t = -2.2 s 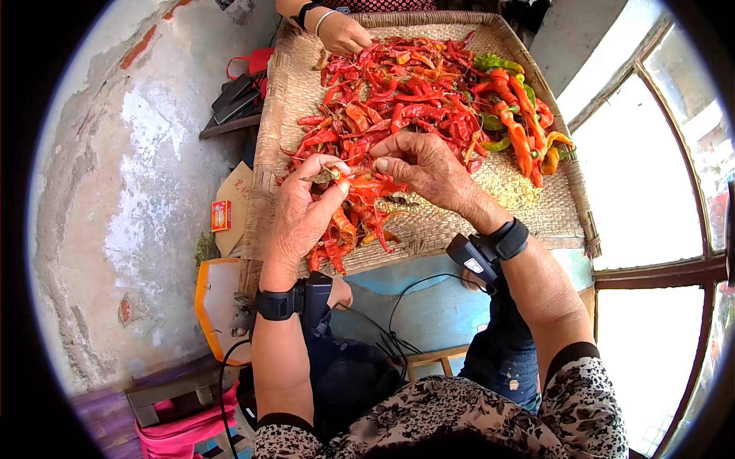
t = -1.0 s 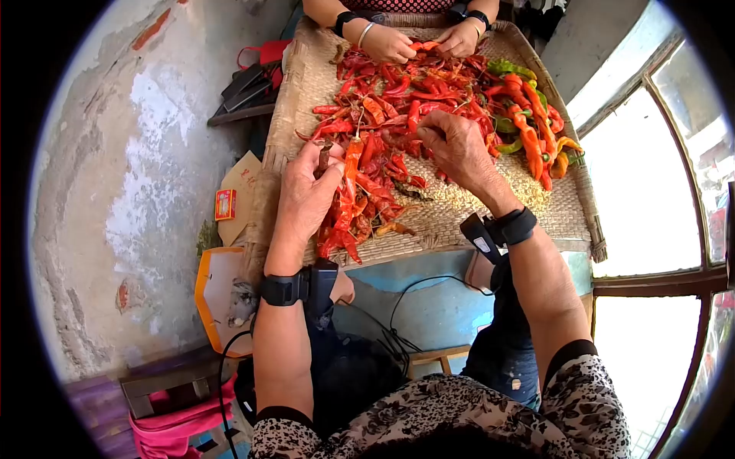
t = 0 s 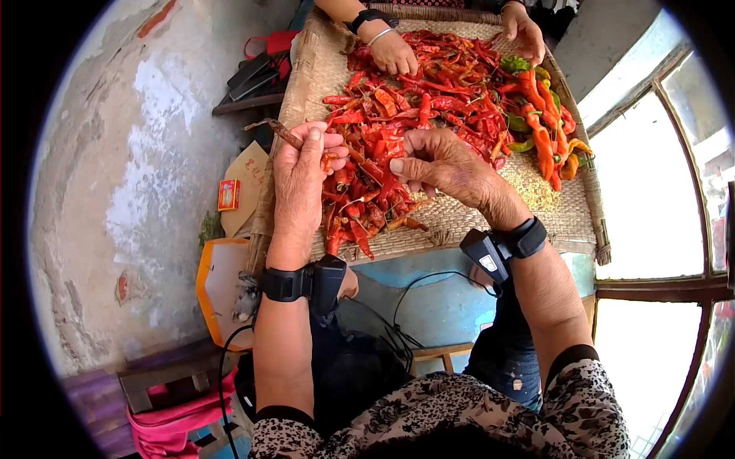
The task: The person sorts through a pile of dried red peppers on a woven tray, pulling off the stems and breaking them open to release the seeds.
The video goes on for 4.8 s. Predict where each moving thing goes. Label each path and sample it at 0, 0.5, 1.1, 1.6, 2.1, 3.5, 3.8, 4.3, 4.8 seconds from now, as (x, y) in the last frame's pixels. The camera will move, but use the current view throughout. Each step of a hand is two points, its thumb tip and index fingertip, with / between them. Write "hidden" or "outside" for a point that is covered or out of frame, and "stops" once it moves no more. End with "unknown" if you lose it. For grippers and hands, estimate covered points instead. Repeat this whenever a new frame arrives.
small brown stick-like tool: (287, 135) (331, 139) hidden hidden hidden hidden hidden hidden hidden
slender orange-red pepper: hidden hidden (392, 181) (402, 163) (388, 147) hidden hidden hidden hidden
left hand: (313, 125)/(325, 123) (356, 135)/(366, 135) (388, 158)/(374, 147) (395, 175)/(382, 165) (398, 141)/(390, 134) (388, 117)/(361, 79) (398, 127)/(381, 91) (379, 122)/(382, 90) (362, 188)/(384, 159)
right hand: (388, 162)/(407, 172) (367, 183)/(365, 165) (384, 155)/(379, 142) (463, 97)/(454, 95) (408, 154)/(413, 153) (465, 106)/(476, 84) (477, 105)/(480, 90) (467, 108)/(468, 103) (415, 152)/(418, 141)

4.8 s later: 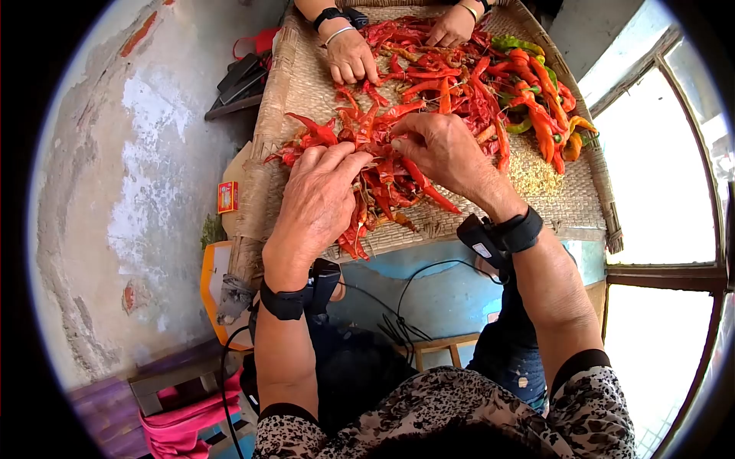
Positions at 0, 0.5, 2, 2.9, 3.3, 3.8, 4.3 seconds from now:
broad dried red pepper: hidden hidden hidden hidden (349, 154) (335, 145) (338, 136)
left hand: (342, 184)/(363, 152) (341, 187)/(359, 166) (342, 163)/(339, 152) (344, 169)/(336, 159) (351, 164)/(335, 124) (324, 147)/(313, 121) (322, 141)/(310, 113)
right hand: (396, 142)/(400, 130) (422, 82)/(426, 104) (405, 113)/(403, 87) (369, 126)/(384, 118) (377, 186)/(368, 158) (421, 128)/(413, 115) (416, 109)/(422, 89)

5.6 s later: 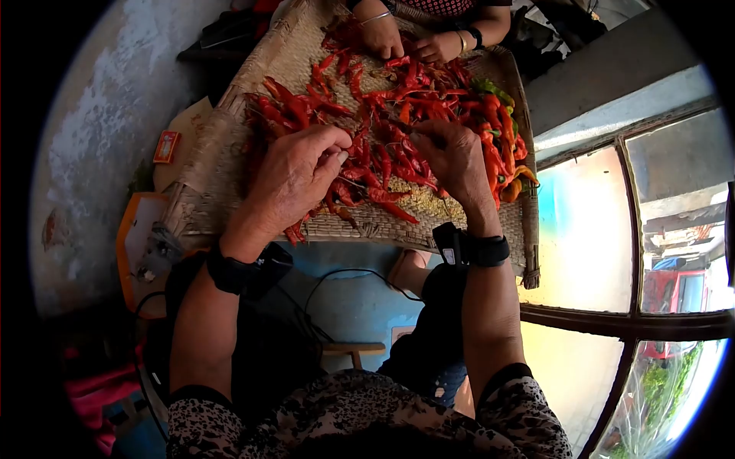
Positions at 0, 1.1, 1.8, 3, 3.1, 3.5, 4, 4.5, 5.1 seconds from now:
wrinkled dried red pepper: hidden hidden hidden (353, 140) (362, 155) (343, 130) (332, 117) (309, 96) (332, 112)
left hand: (342, 151)/(346, 138) (336, 155)/(338, 143) (336, 156)/(336, 147) (344, 157)/(350, 113) (352, 162)/(355, 112) (343, 149)/(335, 133) (344, 131)/(334, 143) (326, 111)/(314, 129) (340, 130)/(317, 144)
right hand: (414, 135)/(415, 127) (470, 102)/(465, 105) (414, 173)/(419, 166) (364, 154)/(364, 129) (355, 161)/(358, 134) (354, 159)/(349, 129) (362, 142)/(362, 120) (364, 178)/(363, 157) (461, 100)/(458, 92)

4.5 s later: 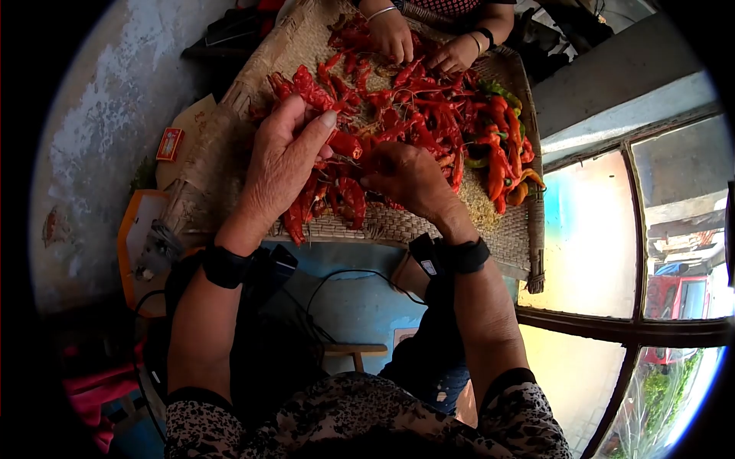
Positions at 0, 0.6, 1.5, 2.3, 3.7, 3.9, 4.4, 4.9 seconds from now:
wrinkled dried red pepper: (315, 94) (338, 111) hidden hidden hidden hidden hidden hidden
left hand: (333, 109)/(320, 128) (347, 129)/(322, 144) (361, 153)/(361, 141) (358, 159)/(358, 150) (357, 146)/(360, 130) (349, 149)/(363, 126) (327, 139)/(358, 101) (344, 140)/(364, 123)
right hand: (370, 179)/(369, 157) (470, 101)/(467, 93) (411, 149)/(419, 143) (409, 154)/(410, 140) (424, 126)/(423, 119) (451, 123)/(460, 111) (420, 161)/(422, 153) (442, 139)/(447, 123)

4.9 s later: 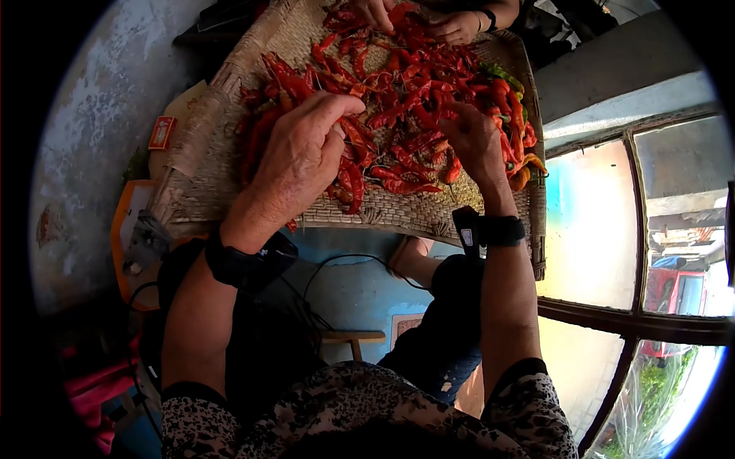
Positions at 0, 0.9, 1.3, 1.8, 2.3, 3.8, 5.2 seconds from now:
small dried red pepper: hidden hidden (412, 164) (380, 130) hidden hidden hidden
left hand: (339, 119)/(359, 101) (334, 117)/(361, 90) (344, 124)/(369, 112) (381, 137)/(378, 115) (363, 125)/(366, 117) (360, 158)/(370, 151) (351, 167)/(361, 156)
right hand: (443, 120)/(447, 103) (420, 137)/(424, 120) (409, 160)/(414, 154) (388, 155)/(392, 147) (452, 109)/(452, 98) (480, 127)/(484, 114) (467, 107)/(479, 95)

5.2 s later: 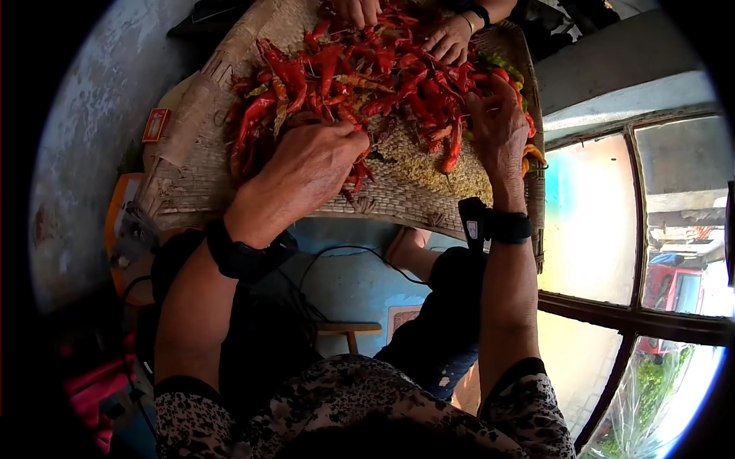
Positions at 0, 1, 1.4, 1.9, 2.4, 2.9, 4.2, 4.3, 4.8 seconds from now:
left hand: (345, 156)/(355, 145) (342, 155)/(347, 153) (340, 163)/(352, 151) (345, 162)/(355, 151) (341, 163)/(351, 156) (348, 154)/(358, 147) (113, 389)/(117, 389) (120, 381)/(125, 387) unknown
right hand: (466, 94)/(478, 83) (445, 95)/(466, 66) (373, 79)/(379, 43) (368, 111)/(367, 89) (424, 130)/(418, 114) (477, 97)/(479, 78) (485, 117)/(482, 102) (485, 124)/(482, 112) (393, 177)/(386, 168)

